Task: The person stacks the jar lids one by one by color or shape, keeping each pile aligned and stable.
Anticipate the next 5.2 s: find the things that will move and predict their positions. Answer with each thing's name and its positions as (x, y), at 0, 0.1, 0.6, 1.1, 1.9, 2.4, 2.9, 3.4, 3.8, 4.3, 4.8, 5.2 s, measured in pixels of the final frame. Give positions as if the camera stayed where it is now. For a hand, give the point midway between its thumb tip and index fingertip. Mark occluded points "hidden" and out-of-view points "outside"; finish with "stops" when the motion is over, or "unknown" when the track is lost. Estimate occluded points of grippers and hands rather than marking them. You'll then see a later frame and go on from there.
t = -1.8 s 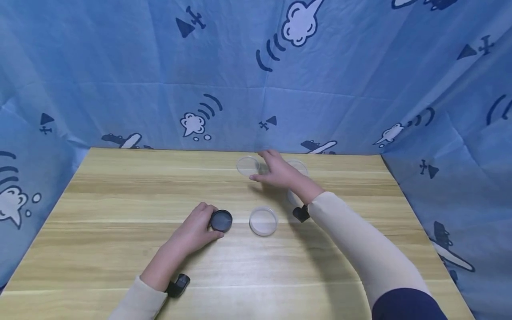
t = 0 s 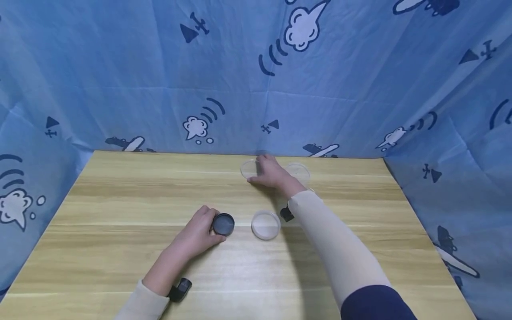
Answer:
small translucent plastic lid: (252, 170) (252, 171) (258, 174) (262, 181) (269, 193) (270, 208) (269, 220) stops
right hand: (261, 169) (262, 170) (268, 174) (273, 180) (278, 194) (278, 210) (278, 221) (276, 223) (276, 223) (276, 223) (277, 222) (307, 198)

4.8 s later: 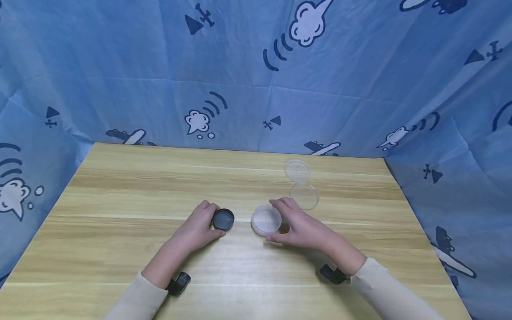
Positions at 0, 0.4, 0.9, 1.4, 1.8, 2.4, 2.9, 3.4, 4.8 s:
large clear plastic lid: (304, 196) (304, 196) (304, 196) (304, 196) (304, 196) (304, 196) (309, 204) (314, 216) (319, 228)
right hand: (277, 219) (307, 195) (315, 194) (311, 195) (311, 195) (312, 197) (317, 204) (321, 215) (325, 226)

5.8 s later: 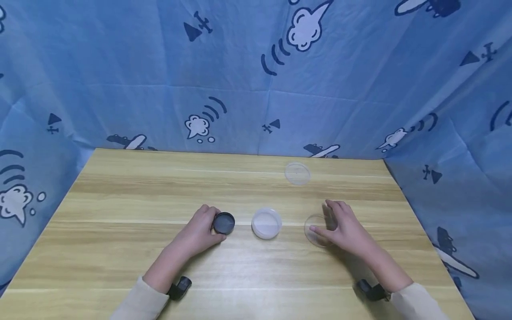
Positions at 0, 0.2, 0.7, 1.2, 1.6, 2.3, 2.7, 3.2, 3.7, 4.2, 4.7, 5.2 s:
frosted clear plastic lid: (298, 173) (298, 173) (298, 173) (298, 173) (298, 174) (297, 173) (297, 174) (297, 174) (298, 176) (303, 184) (317, 204) (323, 227)
right hand: (327, 214) (326, 207) (322, 189) (314, 177) (308, 174) (305, 173) (305, 172) (306, 173) (305, 174) (311, 183) (324, 201) (329, 223)

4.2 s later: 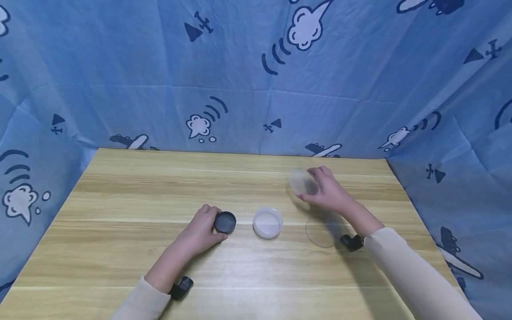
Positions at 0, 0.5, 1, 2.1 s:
frosted clear plastic lid: (304, 183) (318, 203) (325, 226) hidden
right hand: (313, 182) (325, 201) (330, 223) unknown

